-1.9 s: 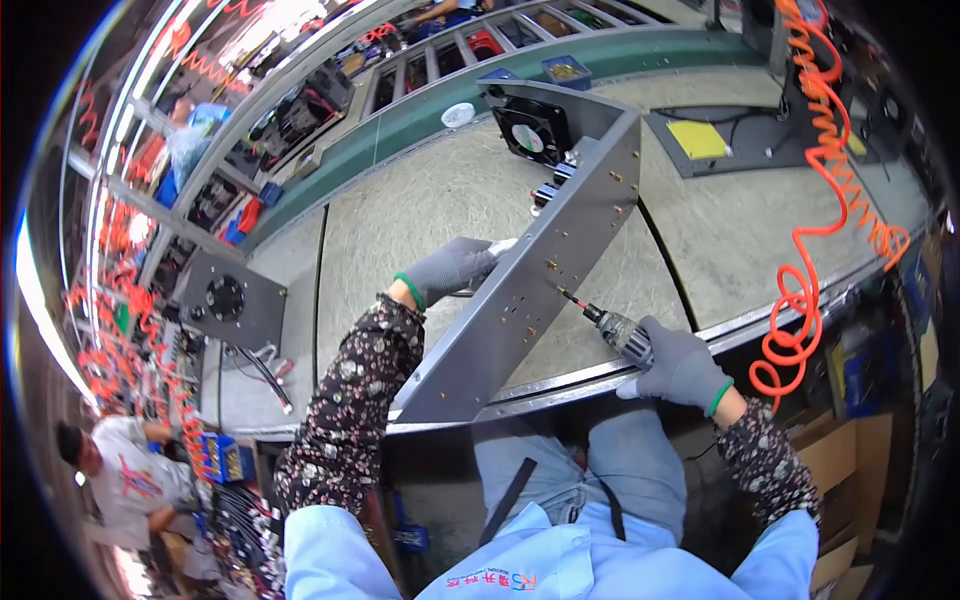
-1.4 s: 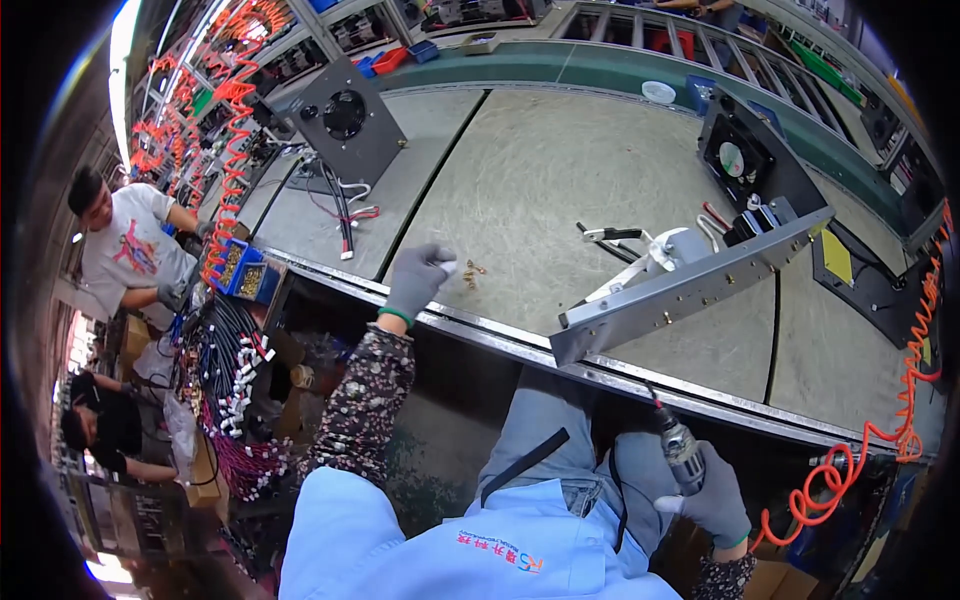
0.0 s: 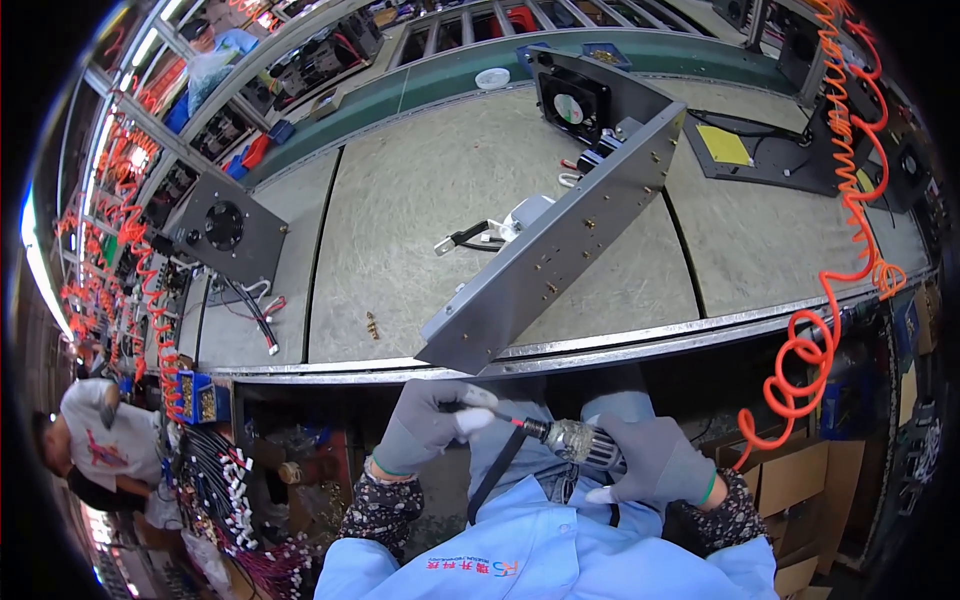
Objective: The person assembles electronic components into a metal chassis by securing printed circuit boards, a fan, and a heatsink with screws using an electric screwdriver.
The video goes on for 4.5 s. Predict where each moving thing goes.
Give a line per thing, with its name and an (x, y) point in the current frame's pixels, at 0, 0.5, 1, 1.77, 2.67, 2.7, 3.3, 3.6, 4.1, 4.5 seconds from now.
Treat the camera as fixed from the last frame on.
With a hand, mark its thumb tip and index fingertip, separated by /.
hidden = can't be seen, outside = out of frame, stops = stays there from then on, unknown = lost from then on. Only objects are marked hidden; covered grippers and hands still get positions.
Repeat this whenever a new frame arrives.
grey power screwdriver with red-banded bit: (588, 444) (634, 361) (617, 345) (632, 342) (665, 303) (666, 303) (668, 338) (629, 361) (621, 358) (625, 347)
single brass screw: (497, 414) (563, 277) (545, 268) stops
left hand: (486, 415)/(491, 403) (504, 235)/(473, 170) (544, 226)/(531, 207) (551, 226)/(538, 213) (556, 230)/(537, 215) (556, 229)/(537, 215) (557, 227)/(541, 217) (558, 226)/(541, 213) (561, 231)/(536, 218) (546, 225)/(531, 203)
right hand: (588, 502)/(600, 430) (616, 426)/(642, 366) (606, 405)/(637, 354) (618, 403)/(651, 343) (649, 362)/(676, 311) (650, 362)/(676, 312) (649, 399)/(678, 342) (615, 414)/(641, 361) (605, 405)/(628, 358) (611, 391)/(641, 355)

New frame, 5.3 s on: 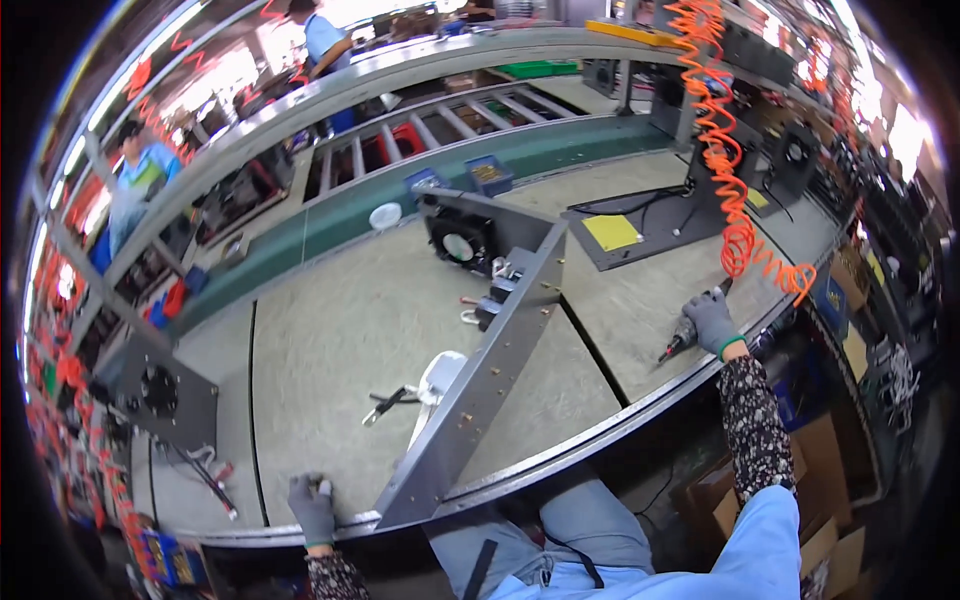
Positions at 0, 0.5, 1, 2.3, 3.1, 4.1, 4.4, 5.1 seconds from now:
grey metal chassis with fan: (492, 360) (492, 360) (492, 360) (492, 360) (493, 366) (584, 415) (607, 418) (607, 418)
small bunch of brass screws: (315, 483) hidden hidden (660, 295) stops
left hand: (323, 487)/(317, 481) (298, 484)/(295, 479) (230, 384)/(228, 389) (428, 444)/(399, 399) (406, 462)/(400, 455) (455, 477)/(434, 469) (448, 469)/(424, 463) (474, 452)/(459, 448)
right hand: (691, 327)/(681, 317) (692, 322)/(687, 299) (678, 321)/(677, 297) (657, 301)/(659, 282) (585, 258)/(592, 234) (650, 409)/(664, 394) (766, 504)/(779, 500) unknown

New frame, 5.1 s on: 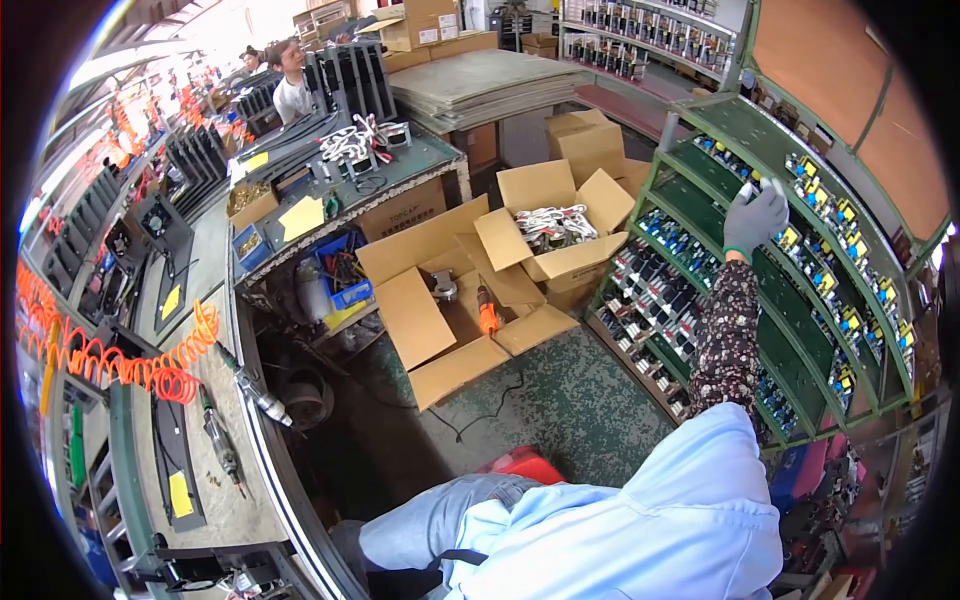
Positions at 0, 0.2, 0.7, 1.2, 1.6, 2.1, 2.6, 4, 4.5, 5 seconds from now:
green circuit board with yellow transformers: (802, 169) (817, 165) (809, 168) (809, 152) (469, 249) outside outside outside outside outside
left hand: outside outside outside outside (376, 564)/(352, 557) outside outside outside stops
right hand: (747, 182)/(763, 179) (792, 146)/(811, 147) (801, 166)/(814, 174) (803, 146)/(810, 145) (478, 233)/(468, 202) outside outside outside outside outside

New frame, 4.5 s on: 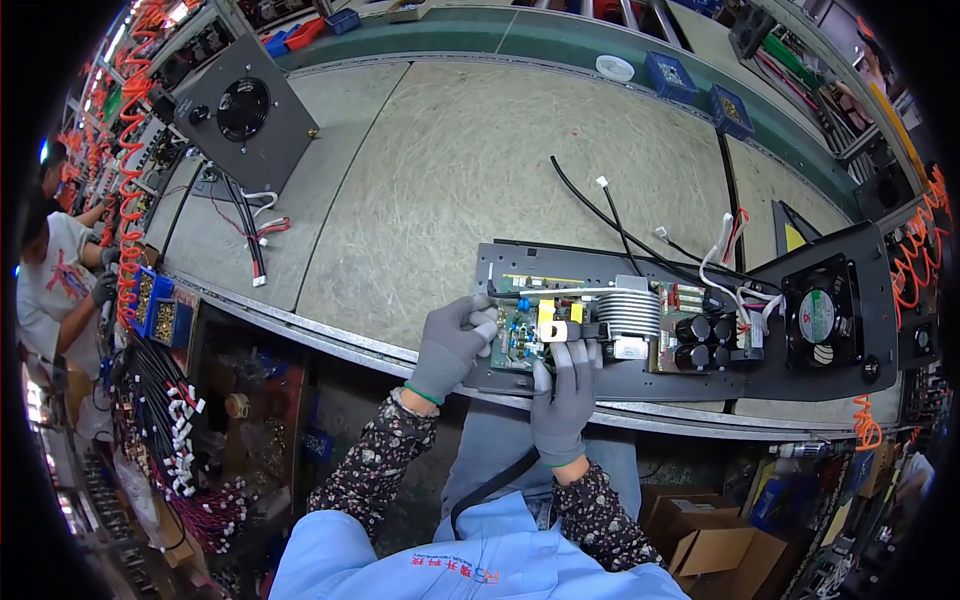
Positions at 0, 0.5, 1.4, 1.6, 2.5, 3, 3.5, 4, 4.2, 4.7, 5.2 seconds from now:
silver and black power screwdriver with green collar: (806, 449) (806, 449) (806, 449) (806, 449) (806, 449) (806, 449) (806, 449) (806, 449) (806, 449) (796, 444) (874, 503)
green circuit board with yellow transformers: (540, 324) (542, 317) (548, 331) (548, 334) (545, 332) (547, 334) (544, 335) (511, 309) (507, 303) (511, 305) (541, 313)
left hand: (491, 322)/(495, 304) (494, 316)/(499, 310) (491, 314)/(495, 326) (491, 317)/(495, 328) (490, 317)/(496, 324) (492, 314)/(496, 317) (491, 312)/(495, 317) (464, 287)/(466, 289) (459, 276)/(464, 284) (463, 282)/(468, 285) (489, 292)/(488, 292)
right hand: (536, 362)/(552, 342) (542, 357)/(557, 341) (593, 291)/(590, 285) (590, 291)/(588, 287) (587, 288)/(589, 287) (584, 292)/(593, 287) (589, 289)/(591, 281) (606, 232)/(612, 220) (678, 443)/(674, 434) (801, 436)/(806, 430) unknown

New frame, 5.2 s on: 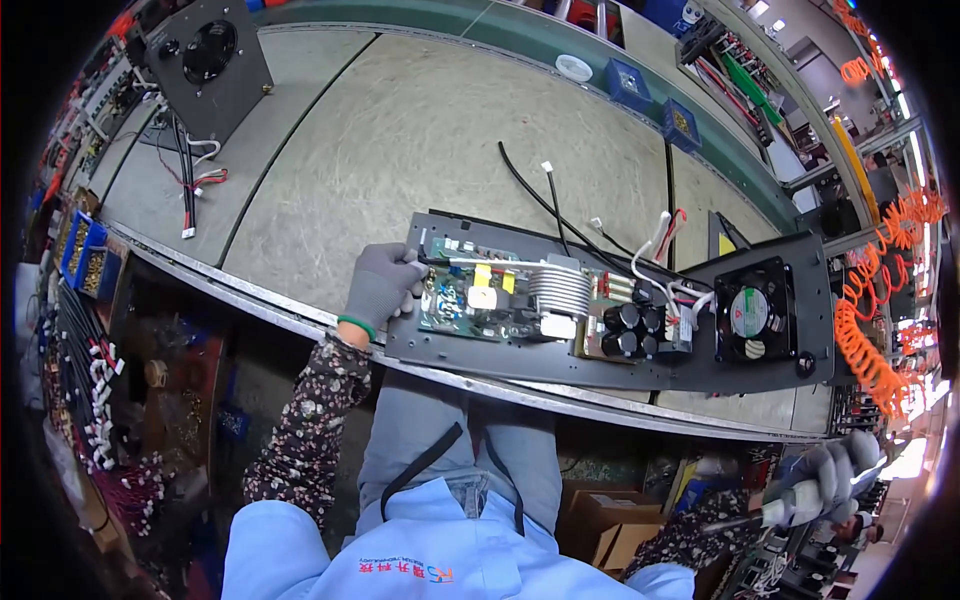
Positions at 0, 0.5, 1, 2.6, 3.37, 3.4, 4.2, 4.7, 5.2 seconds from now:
silver and black power screwdriver with green collar: (818, 492) (645, 208) (623, 194) (598, 217) (590, 314) (601, 320) (653, 413) (658, 417) (659, 341)
green circuit board with yellow transformers: (473, 291) (480, 297) (486, 301) (482, 295) (420, 287) (407, 282) hidden hidden (477, 287)
left hand: (423, 264)/(421, 266) (434, 275)/(433, 280) (436, 286)/(434, 287) (442, 275)/(437, 280) (413, 283)/(416, 275) (401, 278)/(401, 273) (408, 267)/(404, 267) (403, 270)/(400, 264) (432, 285)/(434, 273)
right hand: (848, 499)/(858, 467) (587, 208)/(613, 168) (555, 200)/(570, 167) (515, 215)/(526, 158) (485, 340)/(514, 290) (472, 329)/(498, 277) (479, 344)/(503, 301) (461, 347)/(472, 319) (577, 330)/(601, 296)

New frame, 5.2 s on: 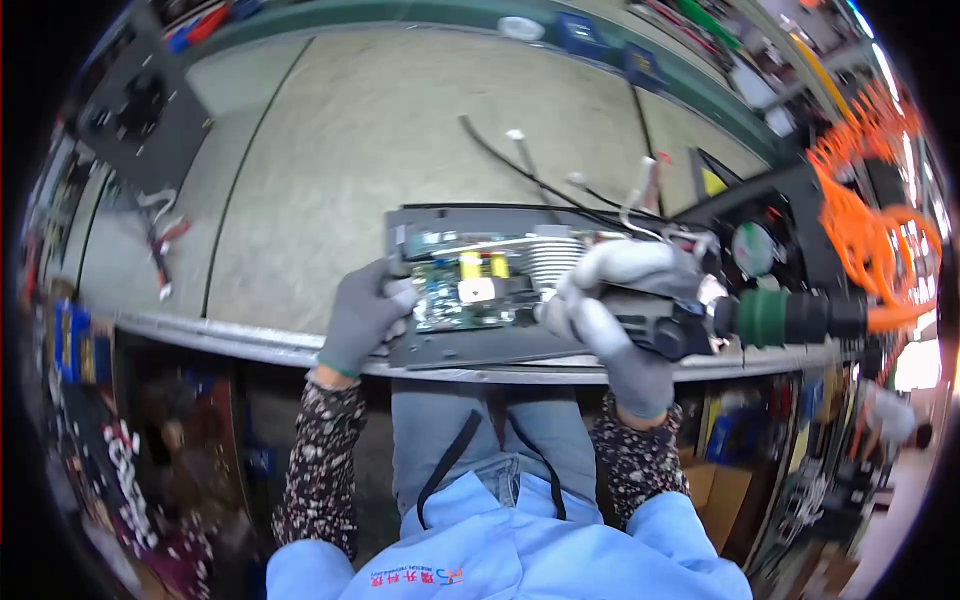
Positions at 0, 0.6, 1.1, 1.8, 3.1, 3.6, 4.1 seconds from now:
silver and black power screwdriver with green collar: (667, 319) (640, 324) (620, 319) (533, 335) (608, 315) (660, 326) (609, 308)
green circuit board with yellow transformers: (462, 280) (466, 287) (467, 286) (472, 279) (477, 288) (475, 286) (483, 283)
left hand: (414, 290)/(414, 276) (419, 303)/(414, 284) (418, 302)/(417, 283) (427, 301)/(424, 284) (481, 327)/(482, 246) stops
right hand: (575, 314)/(594, 273) (559, 316)/(588, 277) (543, 315)/(565, 282) (442, 336)/(462, 286) (527, 310)/(531, 284) (548, 310)/(556, 282) (524, 312)/(533, 277)

